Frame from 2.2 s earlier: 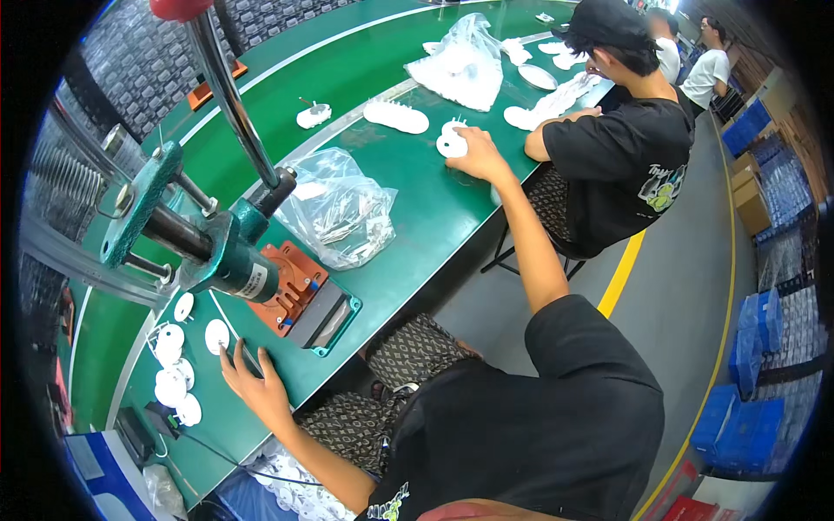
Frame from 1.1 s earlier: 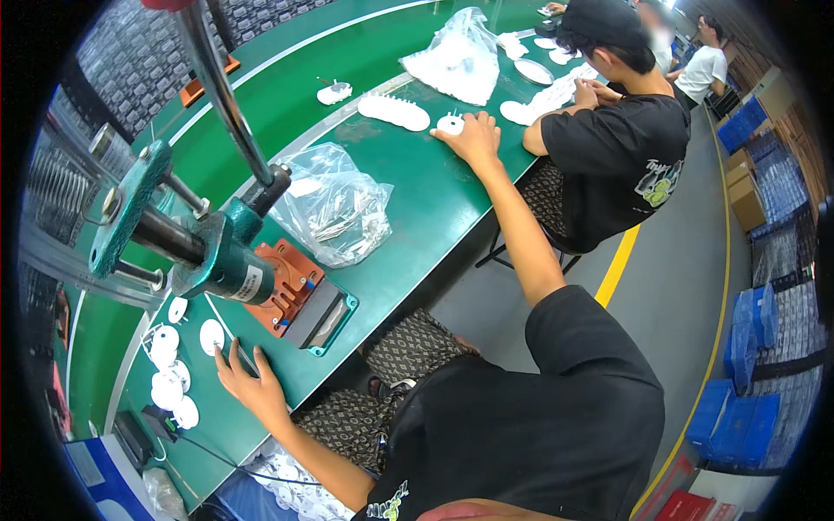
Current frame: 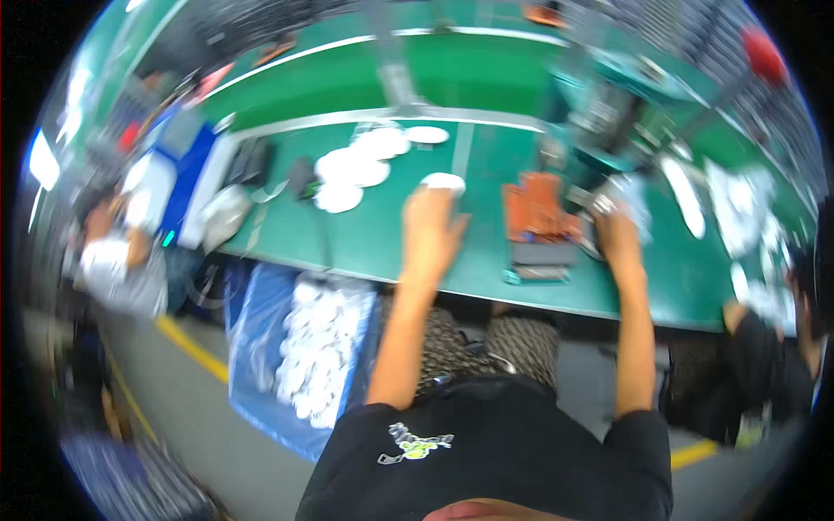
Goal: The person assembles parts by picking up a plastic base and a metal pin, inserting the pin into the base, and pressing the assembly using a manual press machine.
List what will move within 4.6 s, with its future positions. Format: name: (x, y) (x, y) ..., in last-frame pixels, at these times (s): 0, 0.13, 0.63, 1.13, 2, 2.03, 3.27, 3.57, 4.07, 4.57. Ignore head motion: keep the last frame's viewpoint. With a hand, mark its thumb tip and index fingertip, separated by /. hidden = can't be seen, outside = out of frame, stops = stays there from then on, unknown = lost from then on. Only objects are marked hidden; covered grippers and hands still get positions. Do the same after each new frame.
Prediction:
white plastic disc base: (442, 185) (438, 194) (434, 242) (472, 266) (498, 294) (500, 295) (544, 199) (532, 194) (506, 259) (695, 236)
press lever with red knob: (714, 107) (714, 107) (714, 107) (714, 107) (714, 107) (714, 107) (619, 69) (648, 249) (674, 93) (674, 93)
small metal pin: hidden hidden hidden (517, 285) (500, 288) (501, 288) hidden hidden hidden hidden
left hand: (462, 217)/(454, 192) (457, 215)/(451, 194) (431, 227)/(423, 210) (459, 269)/(456, 246) (481, 297)/(487, 287) (482, 297)/(488, 287) (541, 225)/(531, 190) (526, 218)/(524, 178) (504, 272)/(505, 247) (409, 162)/(412, 136)
right hand: (596, 214)/(597, 215) (594, 215)/(596, 217) (613, 262)/(608, 234) (523, 295)/(526, 271) (507, 298)/(518, 280) (504, 300)/(515, 280) (699, 21)/(697, 0) (690, 369)/(658, 363) (555, 283)/(612, 268) (683, 237)/(698, 235)

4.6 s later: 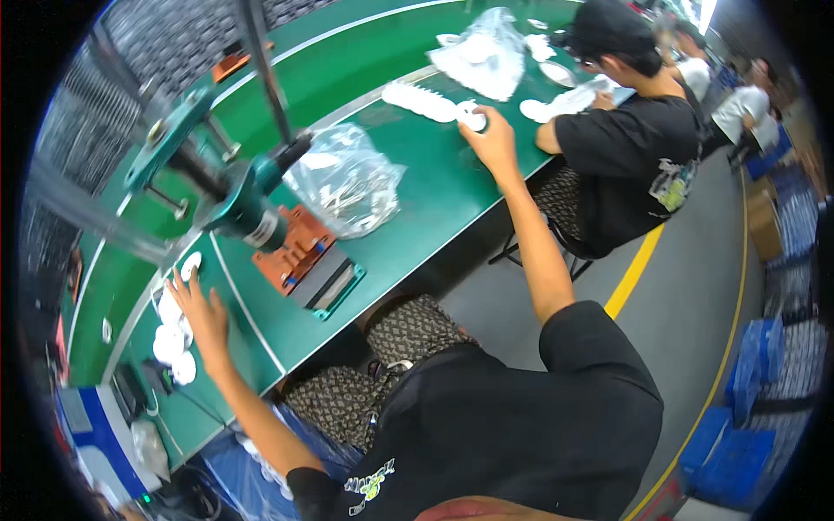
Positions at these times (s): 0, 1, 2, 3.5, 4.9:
white plastic disc base: (190, 266) (288, 301) (281, 315) (290, 318) (292, 315)
small metal pin: hidden hidden (341, 287) (314, 323) (326, 333)
left hand: (207, 286)/(193, 266) (293, 312)/(287, 298) (309, 327)/(286, 314) (324, 334)/(283, 313) (324, 336)/(297, 316)
right hand: (461, 129)/(476, 115) (356, 196)/(359, 192) (363, 288)/(349, 275) (323, 330)/(324, 326) (334, 338)/(334, 322)

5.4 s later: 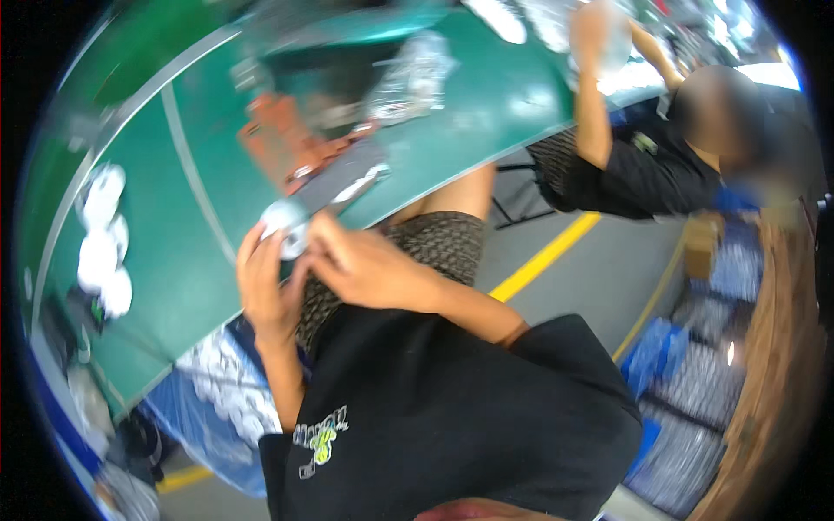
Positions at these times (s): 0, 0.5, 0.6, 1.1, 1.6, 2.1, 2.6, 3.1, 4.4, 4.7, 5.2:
white plastic disc base: (284, 229) (301, 246) (312, 252) (373, 223) (361, 187) (290, 109) (269, 98) (268, 85) (507, 34) (517, 36) (517, 36)
white plastic disc base: hidden hidden hidden hidden hidden hidden hidden hidden (110, 250) (126, 231) hidden
left hand: (303, 254)/(279, 230) (306, 270)/(292, 261) (314, 279)/(290, 263) (371, 262)/(339, 220) (344, 219)/(329, 200) (291, 144)/(272, 125) (294, 116)/(259, 83) (259, 111)/(229, 78) (125, 239)/(102, 238) (129, 229)/(117, 221) (159, 91)/(158, 74)
right hand: (311, 261)/(317, 238) (330, 288)/(323, 263) (337, 291)/(330, 269) (363, 254)/(382, 241) (372, 241)/(381, 216) (426, 180)/(426, 159) unknown

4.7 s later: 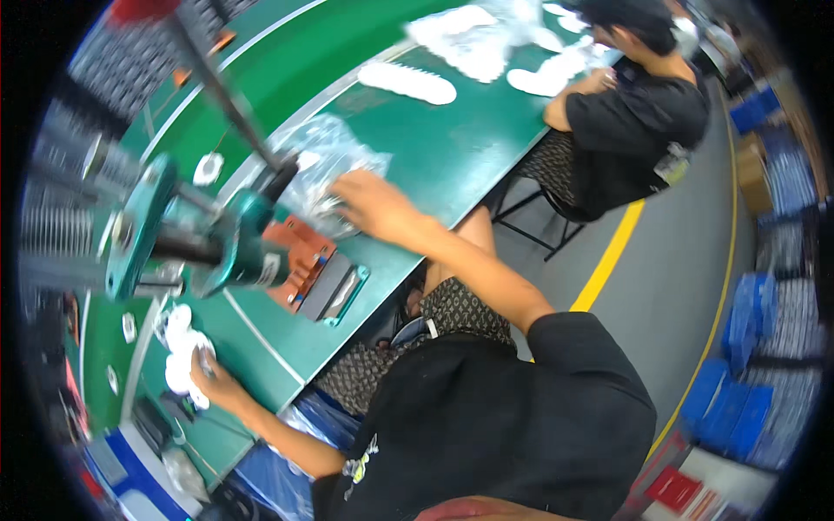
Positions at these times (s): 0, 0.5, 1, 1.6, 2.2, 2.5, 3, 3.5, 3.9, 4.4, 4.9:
white plastic disc base: (203, 358) hidden hidden (304, 359) (342, 344) (343, 353) (340, 351) (352, 349) (352, 349) (296, 295) (286, 279)
small metal pin: hidden hidden (351, 222) (418, 187) (393, 263) (379, 307) (360, 328) (368, 323) hidden hidden hidden
left hand: (205, 356)/(194, 352) (191, 261)/(186, 248) (197, 260)/(202, 240) (305, 359)/(276, 328) (345, 333)/(320, 307) (352, 338)/(324, 316) (356, 338)/(333, 323) (361, 341)/(343, 320) (351, 360)/(343, 330) (317, 308)/(303, 292) (320, 274)/(275, 255)
right hand: (342, 210)/(340, 199) (325, 212)/(326, 206) (361, 232)/(351, 221) (438, 193)/(417, 180) (390, 282)/(382, 276) (401, 295)/(395, 294) (365, 339)/(354, 299) (371, 335)/(361, 301) (359, 340)/(355, 312) (323, 277)/(330, 288) unknown

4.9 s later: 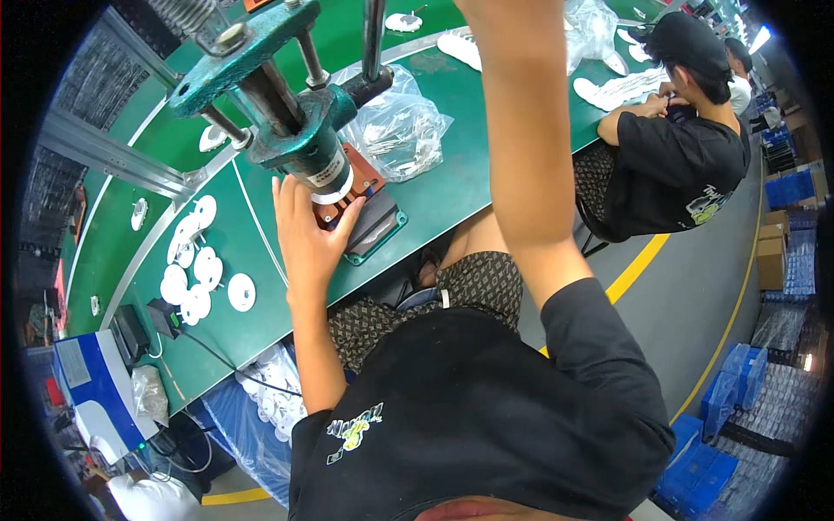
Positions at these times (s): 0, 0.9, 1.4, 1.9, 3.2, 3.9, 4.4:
white plastic disc base: (334, 186) (364, 252) (516, 88) (511, 79) (505, 82) stops
white plastic disc base: (241, 292) (241, 292) (241, 292) (252, 295) (287, 262) (328, 290) (336, 288)
small metal pin: hidden hidden hidden hidden (376, 245) (348, 275) (353, 276)
left hand: (360, 202)/(321, 170) (388, 262)/(373, 247) (255, 295)/(233, 286) (239, 300)/(233, 288) (256, 277)/(289, 247) (353, 309)/(326, 272) (361, 304)/(334, 272)

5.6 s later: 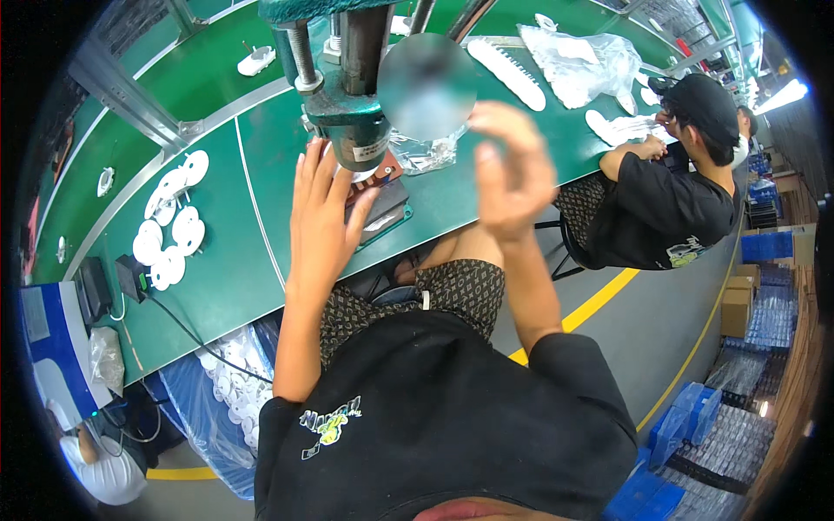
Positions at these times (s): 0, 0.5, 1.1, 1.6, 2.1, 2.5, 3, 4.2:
white plastic disc base: (364, 171) (359, 165) (358, 159) (357, 203) (487, 170) (534, 103) (542, 100) (542, 100)
white plastic disc base: hidden hidden hidden hidden hidden (184, 231) (183, 226) (309, 255)
press lever with red knob: (472, 16) (562, 85) (538, 134) (473, 9) (473, 9) (473, 9) (473, 9) hidden
left hand: (373, 195)/(352, 156) (375, 187)/(346, 149) (378, 180)/(344, 131) (371, 220)/(352, 191) (295, 234)/(280, 211) (191, 232)/(174, 225) (191, 230)/(181, 222) (281, 244)/(292, 240)
right hand: (481, 144)/(473, 122) (715, 176)/(690, 162) (702, 256)/(633, 274) (541, 106)/(605, 57) (460, 187)/(493, 166) (516, 103)/(539, 96) (528, 105)/(543, 104) (400, 243)/(400, 243)

